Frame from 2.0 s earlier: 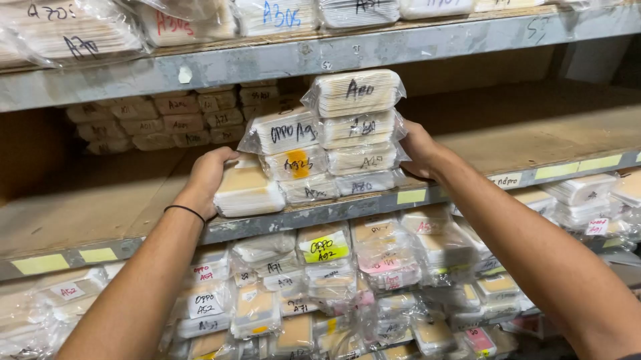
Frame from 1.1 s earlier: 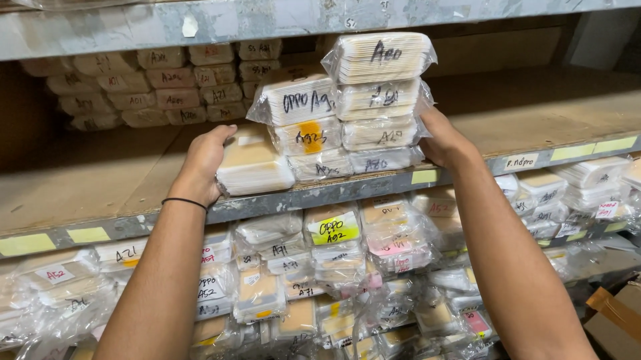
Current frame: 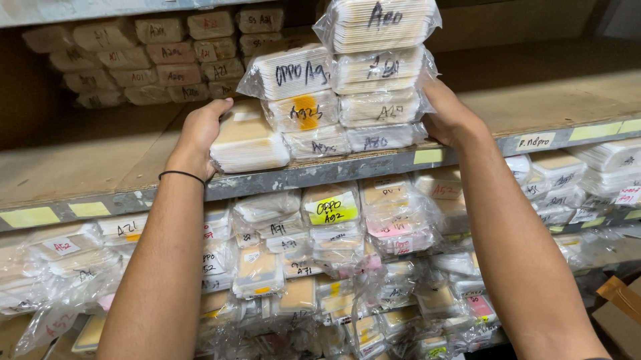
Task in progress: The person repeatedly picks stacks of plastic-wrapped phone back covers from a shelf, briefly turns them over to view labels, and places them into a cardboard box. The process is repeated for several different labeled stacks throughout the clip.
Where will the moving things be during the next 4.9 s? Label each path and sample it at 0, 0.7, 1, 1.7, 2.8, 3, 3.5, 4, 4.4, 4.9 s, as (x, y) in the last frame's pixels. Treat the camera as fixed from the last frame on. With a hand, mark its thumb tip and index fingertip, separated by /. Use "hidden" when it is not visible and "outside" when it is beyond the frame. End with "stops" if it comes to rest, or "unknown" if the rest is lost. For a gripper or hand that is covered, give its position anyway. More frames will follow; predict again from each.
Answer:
plastic-wrapped pack of beige phone covers marked A80: (381, 22) (381, 22) (381, 22) (381, 22) (398, 17) (400, 16) (398, 18) (409, 23) (427, 28) (479, 51)
left hand: (236, 102)/(236, 112) (238, 101)/(241, 114) (235, 99)/(239, 115) (211, 72)/(204, 67) (393, 34)/outside outside outside (382, 28)/(359, 6) (394, 43)/(377, 28) (464, 106)/(431, 88)
right hand: (397, 75)/(387, 71) (397, 72)/(389, 55) (396, 79)/(387, 56) (441, 62)/(430, 54) (460, 22)/(449, 11) (466, 19)/(459, 8) (449, 15)/outside (475, 46)/(472, 24) (484, 67)/(493, 31) (554, 125)/(563, 76)

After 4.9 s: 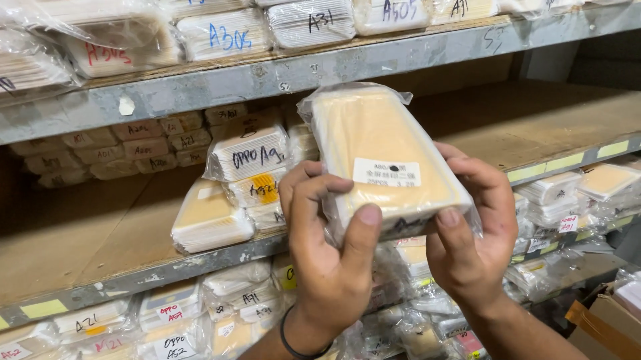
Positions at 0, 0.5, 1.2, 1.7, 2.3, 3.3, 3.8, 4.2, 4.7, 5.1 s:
plastic-wrapped pack of beige phone covers marked A80: (381, 158) (421, 203) (422, 226) (412, 236) (399, 243) (522, 234) outside outside outside outside
left hand: (369, 212)/(347, 190) (395, 281)/(369, 216) (401, 299)/(370, 235) (377, 304)/(348, 238) (369, 317)/(337, 248) (501, 326)/(459, 240) outside/(630, 233) outside outside outside
right hand: (448, 214)/(453, 167) (456, 274)/(476, 230) (450, 299)/(477, 252) (428, 310)/(466, 278) (424, 318)/(459, 279) (563, 325)/(599, 270) outside outside outside outside

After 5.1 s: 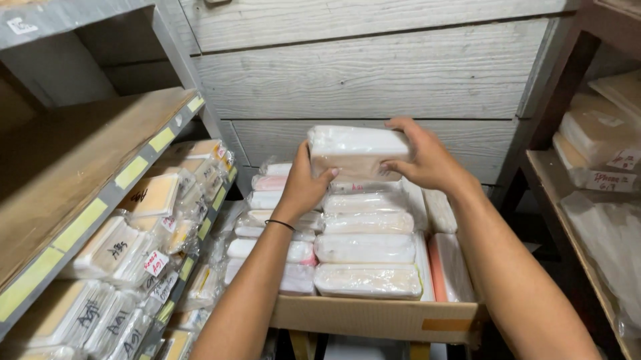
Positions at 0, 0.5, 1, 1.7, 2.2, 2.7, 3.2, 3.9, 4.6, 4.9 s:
plastic-wrapped pack of beige phone covers marked A80: (359, 152) (359, 168) (362, 186) (362, 189) (355, 193) (355, 193) hidden hidden hidden hidden
left hand: (339, 171)/(316, 138) (344, 180)/(329, 158) (335, 183)/(346, 175) (339, 187)/(340, 178) (313, 166)/(310, 154) (104, 331)/(81, 291) unknown
right hand: (385, 167)/(384, 124) (385, 180)/(380, 149) (382, 192)/(376, 177) (379, 191)/(375, 181) (381, 188)/(377, 172) (343, 230)/(332, 199) outside unknown

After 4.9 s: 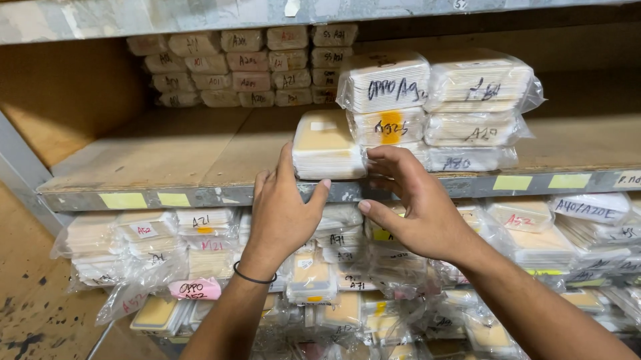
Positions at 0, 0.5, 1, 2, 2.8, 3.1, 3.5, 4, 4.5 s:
plastic-wrapped pack of yellow phone covers with blank white sticker: (327, 145) (325, 152) (323, 175) (354, 227) (395, 233) (431, 228) (483, 260) (561, 292) (592, 288)
left hand: (323, 183)/(293, 140) (326, 189)/(290, 150) (292, 219)/(285, 218) (351, 289)/(305, 237) (394, 302)/(351, 242) (432, 301)/(386, 241) (437, 260)/(375, 200) (522, 284)/(491, 244) (564, 287)/(529, 239)
right hand: (363, 204)/(368, 155) (367, 209)/(374, 160) (365, 250)/(377, 205) (384, 297)/(414, 259) (434, 305)/(459, 269) (470, 297)/(504, 267) (554, 293)/(598, 266) outside outside

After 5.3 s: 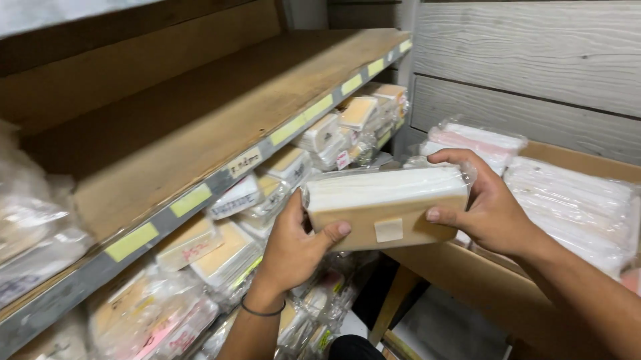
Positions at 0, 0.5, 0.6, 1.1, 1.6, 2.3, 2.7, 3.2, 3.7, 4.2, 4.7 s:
plastic-wrapped pack of yellow phone covers with blank white sticker: (387, 208) (518, 158) (534, 152) (594, 134) (599, 138) (587, 158) (584, 160) (581, 157) (577, 160) stops
left hand: (347, 221)/(326, 195) (471, 171)/(460, 137) (494, 161)/(474, 139) (554, 140)/(547, 116) (559, 147)/(561, 115) (563, 160)/(558, 143) (565, 159)/(553, 147) (559, 154)/(537, 144) (542, 132)/(531, 123) (493, 137)/(482, 117) (334, 218)/(319, 169)
right hand: (428, 214)/(432, 164) (560, 171)/(562, 130) (570, 166)/(579, 126) (611, 162)/outside (610, 172)/outside (611, 171)/(617, 163) (611, 175)/(616, 166) (609, 173)/(615, 166) (625, 156)/(638, 150) (611, 161)/(618, 146) (488, 190)/(483, 162)

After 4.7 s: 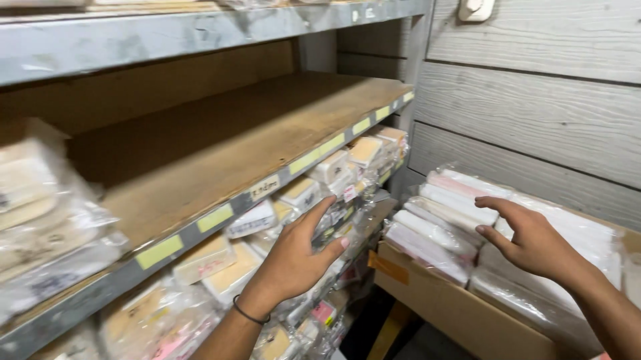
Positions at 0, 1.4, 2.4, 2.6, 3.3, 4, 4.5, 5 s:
plastic-wrapped pack of beige phone covers with scribbled A80 mark and yellow strip: (30, 175) (30, 175) (44, 160) (26, 163) outside (45, 320) (74, 328) outside
left hand: (345, 241)/(333, 195) outside outside (16, 251)/outside outside outside outside outside
right hand: (481, 228)/(476, 204) (77, 227)/(68, 170) (87, 158)/(82, 136) (81, 160)/(74, 138) (44, 269)/(77, 203) outside/(123, 339) outside outside

